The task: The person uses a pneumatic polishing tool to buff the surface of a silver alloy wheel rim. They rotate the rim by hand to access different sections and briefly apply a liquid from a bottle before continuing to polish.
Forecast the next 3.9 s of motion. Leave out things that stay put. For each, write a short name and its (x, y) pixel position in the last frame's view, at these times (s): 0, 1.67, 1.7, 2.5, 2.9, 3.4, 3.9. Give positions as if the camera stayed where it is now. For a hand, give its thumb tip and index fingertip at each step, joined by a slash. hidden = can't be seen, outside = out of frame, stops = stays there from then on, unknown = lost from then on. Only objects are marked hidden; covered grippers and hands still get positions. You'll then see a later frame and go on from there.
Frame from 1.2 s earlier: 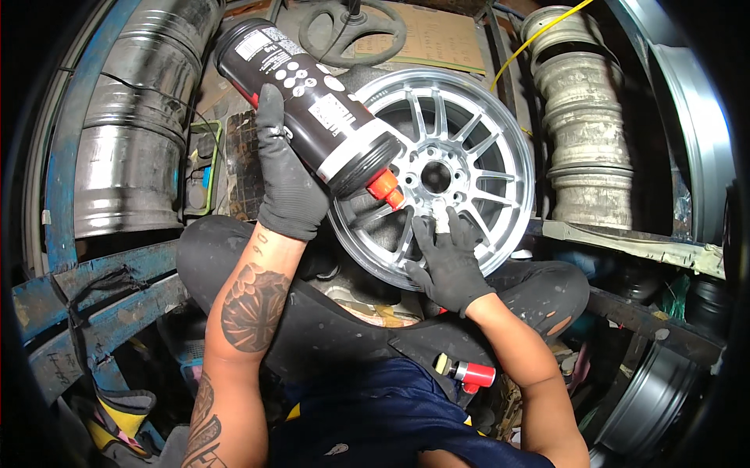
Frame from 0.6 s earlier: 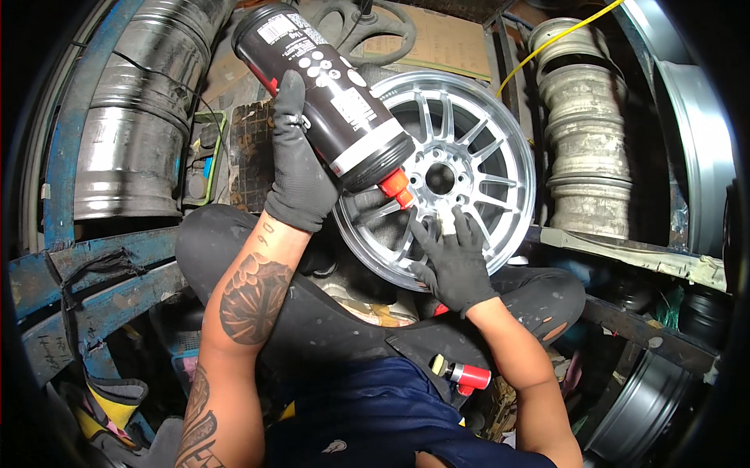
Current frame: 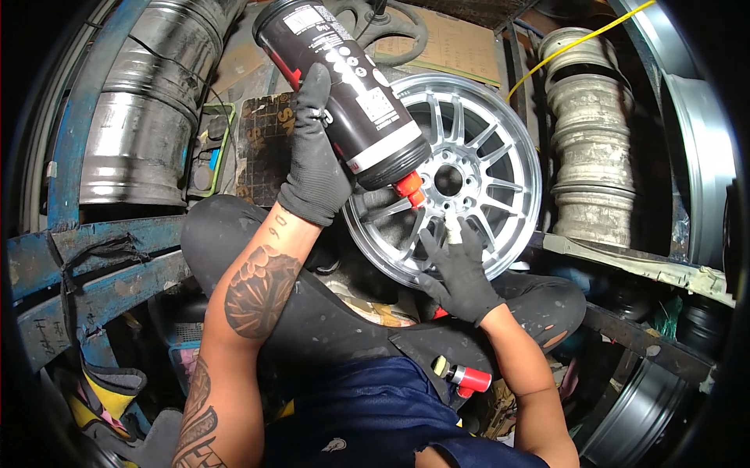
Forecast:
black polish bottle with red cap: (342, 96) (375, 105) (368, 103) (377, 105) (367, 105) (299, 87) (276, 120)
left hand: (307, 74)/(354, 73) (325, 98)/(357, 87) (322, 102)/(352, 89) (329, 85)/(368, 82) (317, 78)/(363, 79) (271, 67)/(294, 62) (252, 103)/(270, 98)
right hand: (421, 279)/(423, 233) (477, 246)/(432, 218) (477, 247)/(438, 220) (433, 259)/(428, 221) (428, 258)/(430, 218) (420, 272)/(417, 233) (444, 255)/(451, 211)

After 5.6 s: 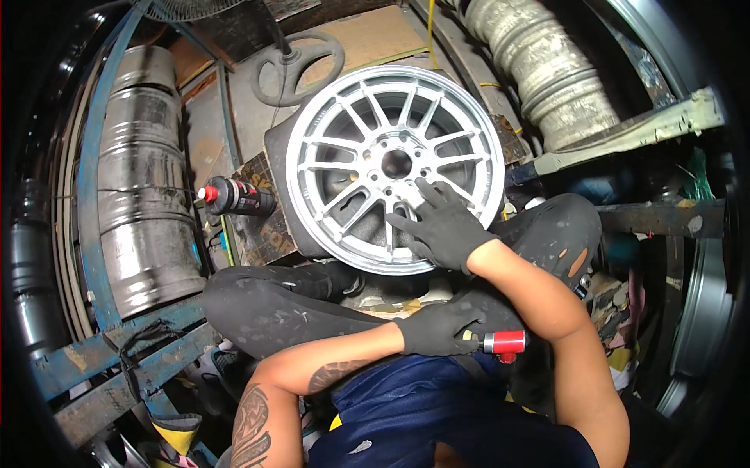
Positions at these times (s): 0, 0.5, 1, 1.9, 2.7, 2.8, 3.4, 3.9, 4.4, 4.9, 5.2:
red pneumatic polisher: (502, 343) (499, 343) (488, 353) (451, 364) (442, 300) (444, 269) (412, 205) (406, 204) (407, 205) (468, 174) (468, 183)
left hand: (471, 343)/(480, 315) (483, 345)/(508, 326) (468, 354)/(496, 339) (457, 352)/(465, 345) (453, 297)/(450, 269) (449, 280)/(430, 243) (445, 251)/(440, 218) (434, 241)/(445, 233) (440, 244)/(444, 232) (461, 265)/(431, 236) (459, 276)/(450, 267)
right hand: (411, 245)/(390, 217) (414, 251)/(397, 217) (415, 260)/(400, 226) (485, 294)/(446, 295) (446, 332)/(445, 301) (446, 303)/(444, 283) (427, 220)/(421, 238) (423, 224)/(423, 236) (420, 226)/(418, 237) (475, 207)/(450, 206) (472, 213)/(450, 204)

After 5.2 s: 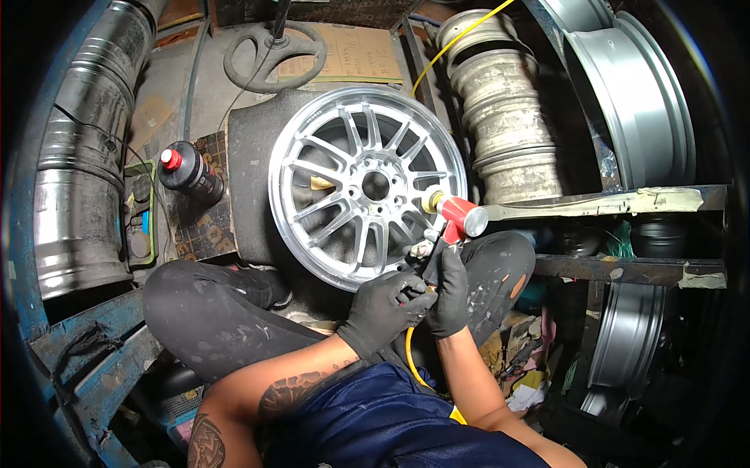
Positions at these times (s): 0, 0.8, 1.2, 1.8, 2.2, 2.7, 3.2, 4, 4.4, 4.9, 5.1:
red pneumatic polisher: (455, 220) (441, 218) (432, 214) (420, 216) (397, 214) (394, 222) (393, 232) (391, 232) stops
left hand: (431, 299)/(420, 290) (420, 295)/(415, 285) (419, 291)/(412, 286) (425, 279)/(402, 239) (427, 270)/(414, 238) (412, 263)/(415, 255) (408, 266)/(412, 263) (405, 266)/(411, 267) stops
right hand: (451, 246)/(426, 234) (435, 241)/(419, 245) (426, 237)/(412, 240) (422, 238)/(410, 240) (406, 232)/(393, 239) (400, 239)/(390, 250) (399, 253)/(390, 263) (398, 253)/(389, 263) (396, 253)/(390, 266) (394, 252)/(387, 263) (392, 251)/(383, 262)

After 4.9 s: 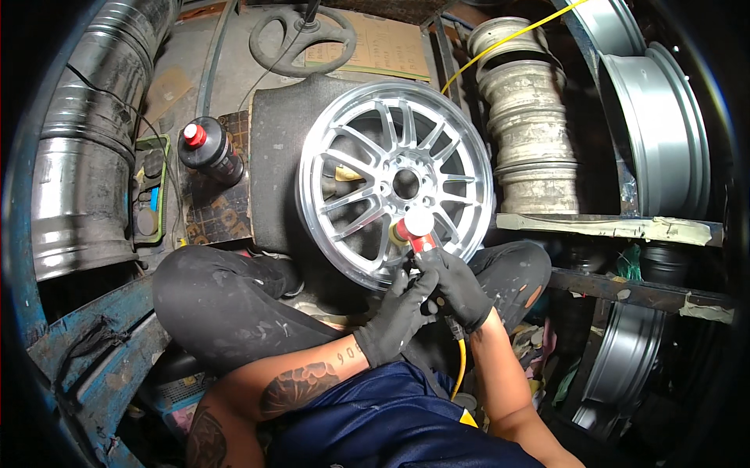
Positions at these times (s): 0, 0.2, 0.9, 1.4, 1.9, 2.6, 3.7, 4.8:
red pneumatic polisher: (417, 233) (415, 231) (417, 221) (422, 239) (418, 241) (415, 242) (422, 241) (409, 245)
left hand: (431, 272)/(434, 268) (428, 271)/(433, 270) (428, 258)/(433, 258) (434, 278)/(433, 272) (431, 280)/(429, 272) (429, 280)/(427, 270) (431, 282)/(425, 262) (418, 292)/(421, 275)
right hand: (422, 254)/(412, 264) (420, 252)/(409, 262) (420, 242)/(410, 256) (425, 260)/(412, 271) (421, 267)/(412, 274) (420, 268)/(410, 272) (422, 265)/(414, 272) (406, 270)/(397, 270)

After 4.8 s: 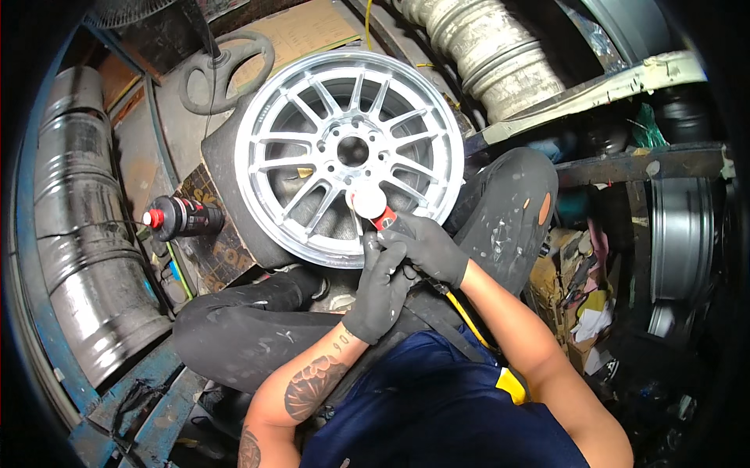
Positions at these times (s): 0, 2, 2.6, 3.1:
right hand: (383, 237)/(381, 239) (386, 232)/(387, 246) (388, 240)/(391, 254) (389, 243)/(394, 256)

